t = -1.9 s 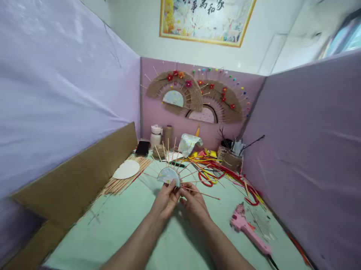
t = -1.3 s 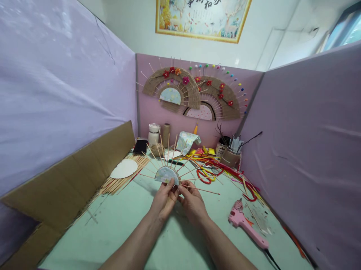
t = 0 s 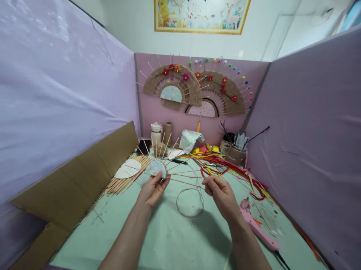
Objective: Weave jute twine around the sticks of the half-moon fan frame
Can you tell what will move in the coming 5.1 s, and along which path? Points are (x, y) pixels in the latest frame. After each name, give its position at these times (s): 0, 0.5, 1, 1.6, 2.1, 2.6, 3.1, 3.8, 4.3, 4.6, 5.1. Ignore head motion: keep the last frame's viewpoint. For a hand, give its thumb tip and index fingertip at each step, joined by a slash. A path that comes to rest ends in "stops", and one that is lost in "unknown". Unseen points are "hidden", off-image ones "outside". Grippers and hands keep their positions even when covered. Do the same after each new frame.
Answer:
half-moon fan frame with wooden sticks: (156, 168) (164, 171) (183, 185) (178, 178) (168, 172) (167, 171) (178, 178) (180, 180) (176, 177) (174, 175) (171, 174)
left hand: (162, 173)/(160, 168) (168, 176)/(168, 171) (183, 191)/(185, 184) (178, 185)/(181, 179) (170, 177)/(172, 174) (169, 177)/(170, 172) (176, 186)/(180, 181) (178, 186)/(183, 180) (175, 180)/(180, 180) (173, 181)/(178, 177) (172, 179)/(175, 177)
right hand: (207, 178)/(203, 184) (215, 172)/(213, 177) (209, 174)/(211, 178) (213, 173)/(214, 177) (214, 174)/(214, 179) (216, 174)/(214, 176) (209, 176)/(212, 175) (209, 177)/(211, 177) (212, 175)/(214, 176) (215, 174)/(215, 177) (216, 180)/(215, 179)

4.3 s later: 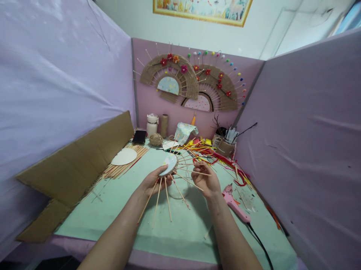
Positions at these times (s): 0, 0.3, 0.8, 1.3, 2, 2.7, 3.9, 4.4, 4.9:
half-moon fan frame with wooden sticks: (170, 164) (168, 162) (165, 161) (166, 163) (174, 172) (165, 162) (168, 163) (161, 162) (160, 163)
left hand: (168, 167)/(174, 166) (167, 167)/(171, 164) (166, 165)/(169, 164) (167, 167)/(169, 165) (172, 172)/(178, 171) (163, 168)/(169, 163) (170, 164)/(167, 169) (164, 163)/(162, 158) (162, 163)/(161, 158)
right hand: (202, 163)/(203, 164) (204, 161)/(204, 164) (205, 166)/(204, 165) (209, 163)/(207, 164) (197, 163)/(197, 166) (198, 163)/(198, 165) (180, 171)/(179, 169) (186, 167)/(185, 171) (192, 165)/(193, 168)

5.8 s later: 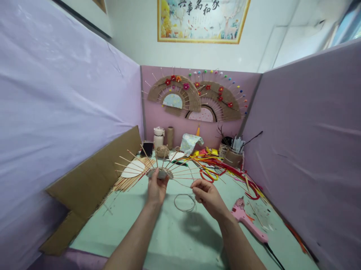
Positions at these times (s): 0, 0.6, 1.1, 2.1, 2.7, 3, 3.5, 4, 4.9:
half-moon fan frame with wooden sticks: (159, 172) (157, 174) (157, 175) (162, 173) (162, 172) (161, 172) (160, 173) (163, 175) (169, 178)
strand of jute twine: (190, 194) (184, 193) (192, 199) (182, 190) (180, 191) (180, 191) (178, 194) (185, 199) (195, 219)
left hand: (158, 168)/(157, 169) (157, 171)/(155, 171) (162, 172)/(154, 171) (159, 169)/(158, 169) (163, 171)/(159, 170) (164, 171)/(159, 170) (162, 171)/(157, 170) (161, 171)/(160, 166) (174, 181)/(170, 164)
right hand: (193, 188)/(193, 188) (185, 192)/(187, 196) (195, 182)/(192, 181) (186, 192)/(186, 197) (184, 193)/(185, 199) (184, 193)/(185, 199) (182, 196)/(182, 201) (191, 213)/(184, 201) (178, 183)/(182, 185)

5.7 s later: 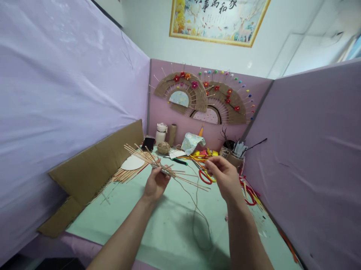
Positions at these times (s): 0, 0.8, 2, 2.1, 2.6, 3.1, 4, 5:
strand of jute twine: (196, 204) (196, 194) (197, 184) (198, 184) (197, 182) (187, 210) (190, 200) (197, 196)
left hand: (162, 167)/(162, 159) (161, 167)/(157, 165) (169, 171)/(164, 161) (169, 172)/(164, 161) (170, 172)/(164, 159) (170, 172)/(163, 160) (161, 165)/(159, 163) (167, 169)/(163, 161)
right hand: (207, 162)/(207, 164) (172, 181)/(173, 172) (178, 182)/(176, 178) (179, 180)/(177, 179) (183, 176)/(180, 178) (200, 174)/(193, 171) (191, 199)/(187, 206) (170, 184)/(174, 169)

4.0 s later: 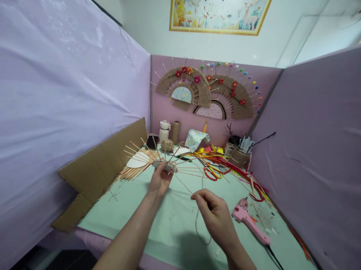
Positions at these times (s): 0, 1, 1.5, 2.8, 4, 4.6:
strand of jute twine: (195, 197) (202, 192) (202, 197) (203, 191) (199, 181) (200, 197)
left hand: (165, 162)/(163, 160) (171, 166)/(166, 157) (169, 166)/(165, 159) (170, 167)/(165, 164) (169, 165)/(165, 158) (172, 167)/(166, 158)
right hand: (196, 195)/(191, 202) (174, 180)/(178, 166) (174, 182)/(173, 168) (181, 183)/(176, 172) (178, 187)/(175, 189) (216, 172)/(206, 169)

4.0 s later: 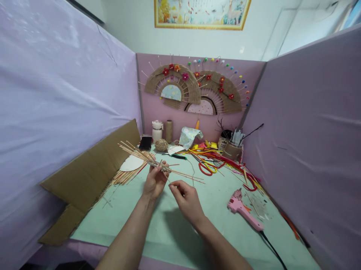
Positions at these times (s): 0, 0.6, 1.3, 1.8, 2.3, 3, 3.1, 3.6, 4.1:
strand of jute twine: (193, 178) (193, 194) (183, 192) (178, 192) (194, 203) (199, 205) stops
left hand: (162, 166)/(158, 159) (165, 168)/(158, 159) (158, 164)/(155, 164) (158, 165)/(156, 159) (163, 169)/(160, 157) (167, 169)/(164, 157) (165, 168)/(164, 157) (162, 166)/(165, 161) (161, 164)/(165, 164)
right hand: (172, 187)/(169, 189) (207, 168)/(198, 166) (187, 195)/(185, 200) (173, 192)/(172, 182) (164, 190)/(166, 171) (168, 188)/(167, 171) (168, 190)/(165, 174) (169, 185)/(175, 173) (173, 183)/(174, 191)

